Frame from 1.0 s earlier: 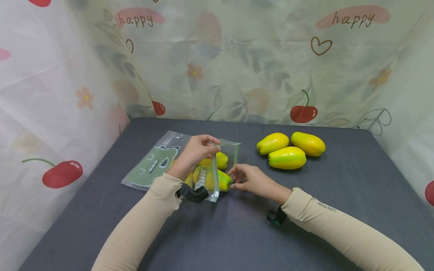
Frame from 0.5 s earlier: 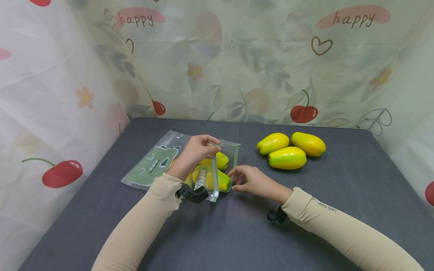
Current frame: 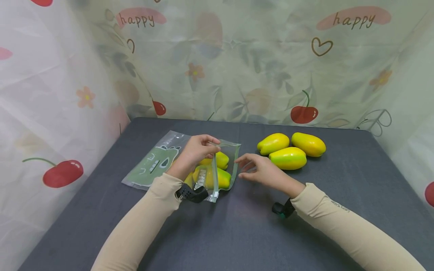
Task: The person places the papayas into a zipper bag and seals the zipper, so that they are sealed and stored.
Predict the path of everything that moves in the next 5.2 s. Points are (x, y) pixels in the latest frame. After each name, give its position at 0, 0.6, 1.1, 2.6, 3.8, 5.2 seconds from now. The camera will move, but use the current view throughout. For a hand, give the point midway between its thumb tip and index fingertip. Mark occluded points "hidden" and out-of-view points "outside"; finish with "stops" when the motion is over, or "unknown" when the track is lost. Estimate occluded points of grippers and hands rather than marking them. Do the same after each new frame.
yellow-green papaya: (288, 158) (288, 158) (288, 158) (288, 159) (293, 149) (270, 155)
right hand: (237, 168) (266, 142) (287, 138) (286, 154) (293, 145) (272, 153)

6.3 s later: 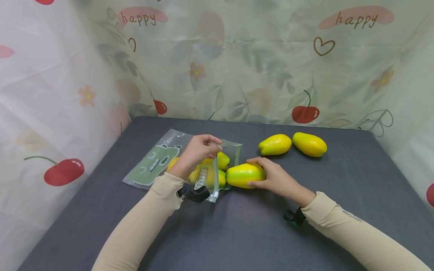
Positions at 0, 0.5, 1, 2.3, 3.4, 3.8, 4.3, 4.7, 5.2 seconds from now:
yellow-green papaya: (245, 175) (238, 175) (228, 174) (218, 179) stops
right hand: (246, 172) (240, 171) (238, 171) (231, 179) (234, 174) (247, 159) (276, 135) (294, 127) (306, 127)

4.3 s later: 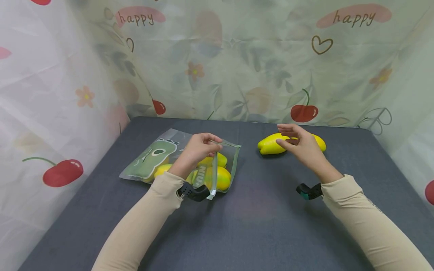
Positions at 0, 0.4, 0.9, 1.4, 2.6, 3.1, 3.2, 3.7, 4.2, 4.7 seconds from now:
yellow papaya: (313, 142) (313, 142) (313, 142) (307, 143) (305, 126) (279, 132) (273, 135) (258, 153) (250, 169) (248, 173)
right hand: (274, 134) (292, 126) (304, 126) (303, 136) (303, 125) (278, 130) (273, 134) (257, 152) (248, 167) (247, 171)

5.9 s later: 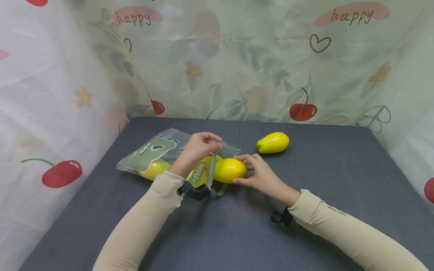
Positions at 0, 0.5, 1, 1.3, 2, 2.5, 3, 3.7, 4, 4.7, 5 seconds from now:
yellow papaya: (229, 171) (223, 169) (220, 168) (218, 168) (215, 168) (213, 167) (213, 174) stops
right hand: (233, 168) (231, 168) (229, 168) (227, 169) (225, 168) (224, 168) (224, 175) (223, 176) (227, 172) (255, 136) (266, 126)

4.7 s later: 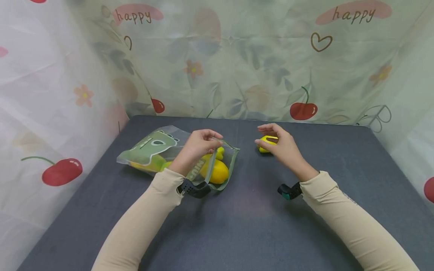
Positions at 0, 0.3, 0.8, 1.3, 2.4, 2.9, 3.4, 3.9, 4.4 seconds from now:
yellow papaya: (269, 143) (269, 143) (269, 143) (273, 142) (273, 142) (276, 138) (273, 139) (264, 149) (254, 162)
right hand: (255, 135) (266, 125) (271, 130) (274, 138) (275, 141) (278, 137) (274, 139) (266, 148) (256, 161)

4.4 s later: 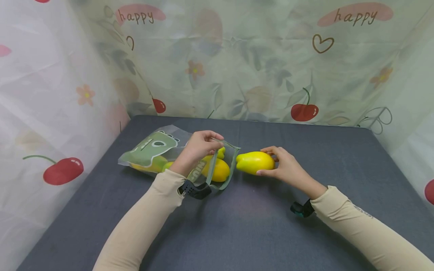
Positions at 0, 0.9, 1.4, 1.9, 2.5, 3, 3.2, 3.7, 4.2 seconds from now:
yellow papaya: (256, 163) (236, 166) (229, 163) (220, 172) (216, 175) (214, 175) (214, 175) (214, 175) (219, 171)
right hand: (257, 161) (240, 165) (235, 163) (228, 170) (223, 173) (220, 174) (221, 174) (221, 173) (230, 167)

